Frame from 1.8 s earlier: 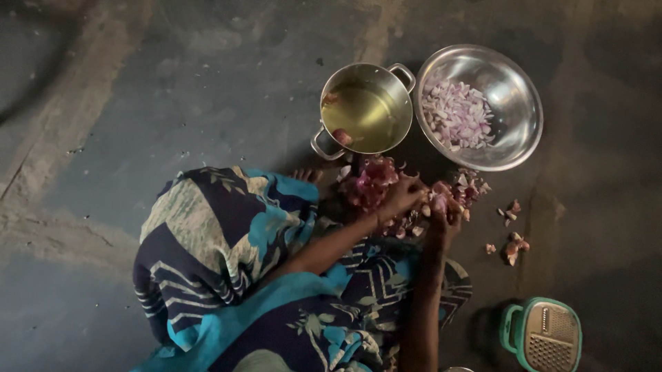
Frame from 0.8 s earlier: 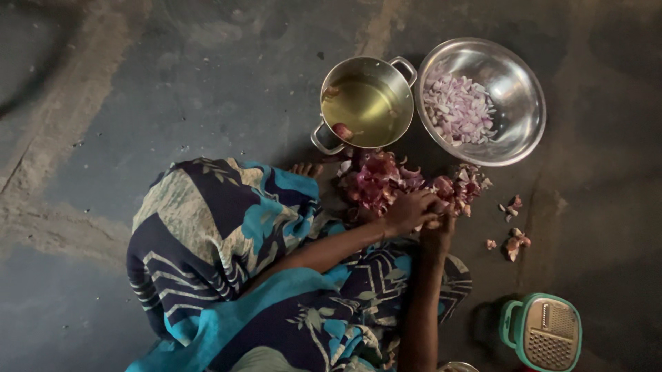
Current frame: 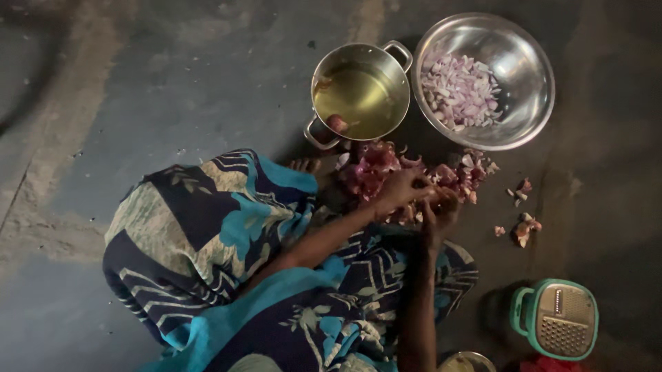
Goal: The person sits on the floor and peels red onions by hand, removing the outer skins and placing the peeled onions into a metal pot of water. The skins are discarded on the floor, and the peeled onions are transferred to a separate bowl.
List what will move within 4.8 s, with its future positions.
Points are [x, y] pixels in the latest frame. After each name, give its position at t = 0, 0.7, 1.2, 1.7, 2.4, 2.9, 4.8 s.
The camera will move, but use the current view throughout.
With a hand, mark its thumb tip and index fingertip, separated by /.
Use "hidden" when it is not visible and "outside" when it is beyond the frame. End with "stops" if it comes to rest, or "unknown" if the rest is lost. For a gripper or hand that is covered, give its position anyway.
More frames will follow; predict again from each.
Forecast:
peeled pale purple onion piece: [434, 195] [426, 196] [423, 197] [425, 178] [416, 170] stops
left hand: [432, 193]/[430, 185] [420, 181]/[419, 174] [414, 187]/[415, 192] [411, 179]/[408, 170] [409, 169]/[412, 161] [409, 173]/[411, 166] unknown
right hand: [424, 201]/[444, 191] [433, 202]/[436, 190] [433, 208]/[432, 199] [430, 191]/[438, 180] [420, 176]/[426, 167] [423, 178]/[423, 173] [415, 182]/[429, 169]

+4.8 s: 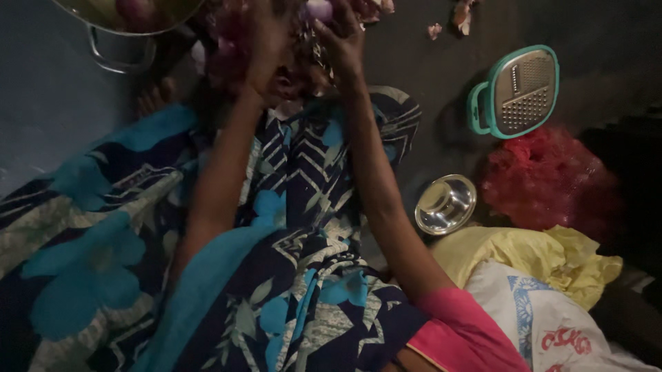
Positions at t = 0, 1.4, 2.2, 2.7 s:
right hand: [319, 25]/outside [322, 7]/outside [322, 14]/[326, 1] [324, 22]/outside

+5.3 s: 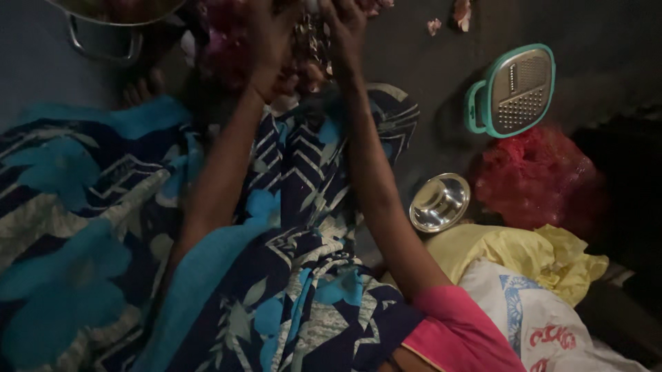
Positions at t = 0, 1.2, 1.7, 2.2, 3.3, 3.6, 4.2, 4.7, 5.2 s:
red onion: [120, 5] [120, 5] [120, 5] [120, 5] [120, 5] [120, 5] hidden hidden outside
right hand: [324, 5]/outside outside outside outside [320, 9]/outside [321, 10]/[316, 0] outside [359, 17]/[356, 4] [358, 25]/[353, 13]

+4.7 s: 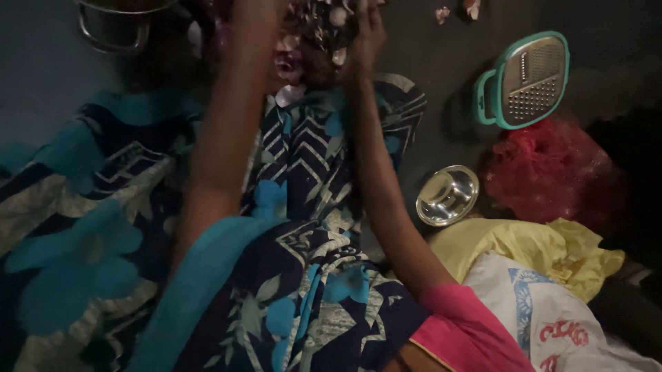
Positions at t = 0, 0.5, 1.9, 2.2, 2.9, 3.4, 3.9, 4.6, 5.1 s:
red onion: hidden outside outside outside outside outside [307, 43] [338, 22] [327, 17]
left hand: outside outside outside outside outside [289, 28]/outside [316, 64]/[308, 28] [301, 26]/[298, 12] [312, 18]/[310, 4]
right hand: [366, 7]/outside [365, 16]/[360, 3] [367, 35]/[360, 26] [370, 32]/[364, 23] [370, 36]/[362, 26] [355, 52]/[351, 43] [331, 55]/[331, 41] [350, 33]/[350, 14] [328, 34]/outside

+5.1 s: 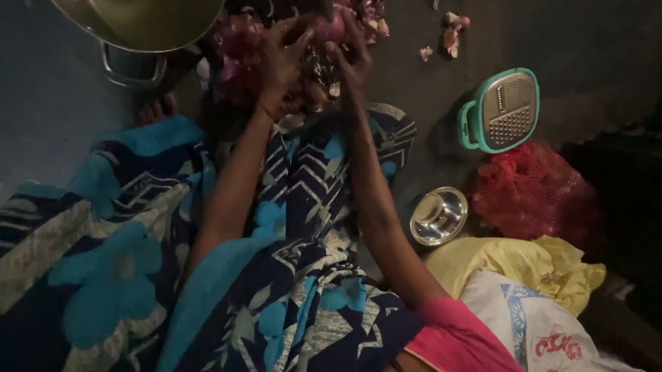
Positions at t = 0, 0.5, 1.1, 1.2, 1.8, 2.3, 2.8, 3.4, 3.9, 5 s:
red onion: [328, 28] [315, 31] [335, 23] [335, 20] [318, 27] [319, 25] [307, 20] [296, 11] [306, 13] [273, 13]
left hand: [310, 33]/[308, 20] [303, 35]/[295, 21] [290, 79]/[284, 65] [281, 78]/[271, 57] [308, 46]/[298, 11] [311, 45]/[301, 13] [294, 32]/[289, 14] [281, 18]/[281, 7] [304, 2]/outside [256, 29]/outside
right hand: [326, 47]/[345, 12] [325, 46]/[341, 21] [340, 31]/[344, 10] [342, 36]/[347, 11] [323, 49]/[336, 16] [331, 43]/[340, 18] [317, 33]/[321, 14] [307, 23]/[312, 8] [314, 22]/[324, 2] [278, 96]/[282, 72]

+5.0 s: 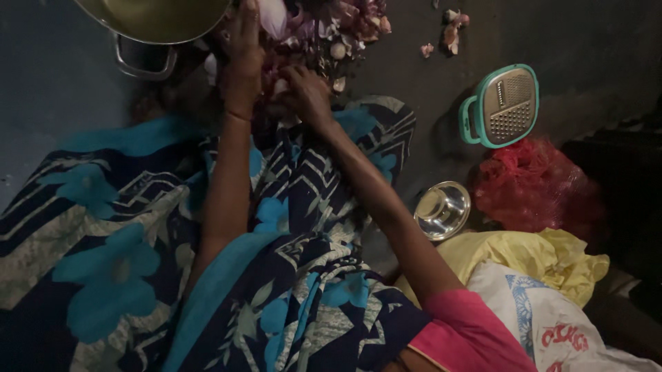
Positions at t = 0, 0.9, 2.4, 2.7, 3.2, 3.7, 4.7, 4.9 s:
red onion: [271, 16] [328, 48] [334, 47] [329, 47] [316, 60] [315, 52] [315, 45] [308, 29]
left hand: [254, 32]/[253, 3] [315, 47]/[314, 36] [258, 45]/[258, 32] [311, 48]/[308, 38] [296, 42]/[292, 41] [309, 42]/[314, 41] [266, 41]/[255, 20] [289, 21]/[282, 5]
right hand: [277, 98]/[280, 73] [334, 58]/[333, 39] [340, 55]/[343, 38] [333, 57]/[339, 39] [320, 65]/[317, 40] [328, 64]/[318, 43] [325, 50]/[330, 30] [323, 25]/[326, 27]

